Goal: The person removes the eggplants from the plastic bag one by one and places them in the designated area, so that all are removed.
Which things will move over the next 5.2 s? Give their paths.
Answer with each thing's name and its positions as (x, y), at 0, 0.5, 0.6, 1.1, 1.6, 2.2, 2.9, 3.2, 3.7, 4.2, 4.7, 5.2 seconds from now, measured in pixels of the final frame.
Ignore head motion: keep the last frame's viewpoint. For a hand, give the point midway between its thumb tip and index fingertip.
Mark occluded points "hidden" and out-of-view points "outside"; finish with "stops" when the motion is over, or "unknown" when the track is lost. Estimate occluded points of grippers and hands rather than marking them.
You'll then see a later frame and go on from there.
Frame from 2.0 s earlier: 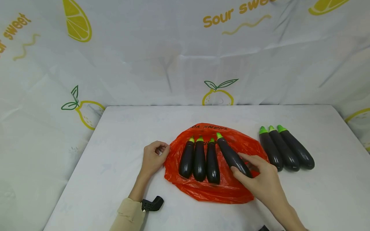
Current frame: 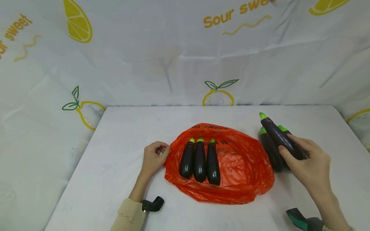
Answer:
dark purple eggplant with green stem: (280, 138) (290, 137) (292, 137) (307, 134) (315, 138) (309, 143) stops
right hand: (291, 143) (301, 142) (303, 142) (317, 137) (324, 141) (322, 145) (321, 147) (322, 147) (322, 147) (315, 142) (293, 141) (274, 143)

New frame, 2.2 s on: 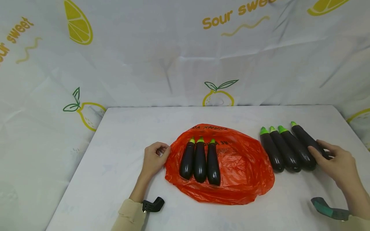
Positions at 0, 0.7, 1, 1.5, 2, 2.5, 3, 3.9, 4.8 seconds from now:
right hand: (323, 145) (322, 147) (322, 147) (322, 147) (316, 142) (293, 141) (274, 143) (237, 151) (216, 164)

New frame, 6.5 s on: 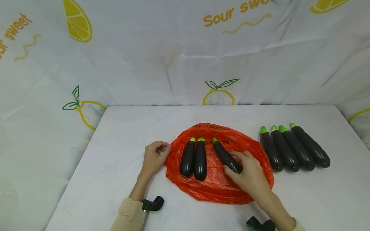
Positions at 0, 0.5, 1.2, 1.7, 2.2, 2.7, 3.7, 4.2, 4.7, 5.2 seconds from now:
dark purple eggplant with green stem: (227, 157) (233, 156) (262, 143) (281, 138) (306, 131) (321, 130) (322, 141) stops
right hand: (232, 162) (240, 160) (269, 149) (290, 144) (318, 136) (335, 134) (339, 144) (339, 145) (341, 145) (337, 139)

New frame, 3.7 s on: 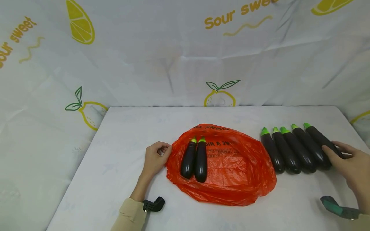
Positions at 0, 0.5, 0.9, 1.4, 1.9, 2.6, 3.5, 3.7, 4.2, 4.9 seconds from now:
right hand: (341, 146) (341, 147) (343, 147) (339, 141) (302, 140) (260, 147) (216, 156) (212, 156) (207, 159) (208, 161)

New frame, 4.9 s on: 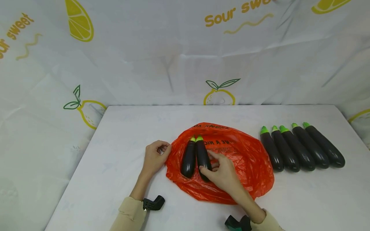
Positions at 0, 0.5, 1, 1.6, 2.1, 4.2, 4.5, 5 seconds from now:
dark purple eggplant with green stem: (204, 159) (214, 160) (215, 158) (247, 163) (264, 178) (301, 204) (301, 202) (301, 200)
right hand: (208, 160) (217, 162) (218, 161) (251, 170) (269, 184) (312, 214) (312, 210) (312, 207)

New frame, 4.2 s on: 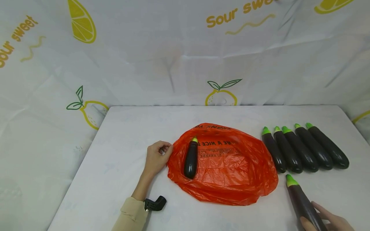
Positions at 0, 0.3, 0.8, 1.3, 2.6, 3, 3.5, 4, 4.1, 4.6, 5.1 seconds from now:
right hand: (316, 215) (315, 212) (315, 209) (314, 209) (308, 196) (282, 184) (246, 169) (218, 158) (214, 157) (200, 157) (197, 159)

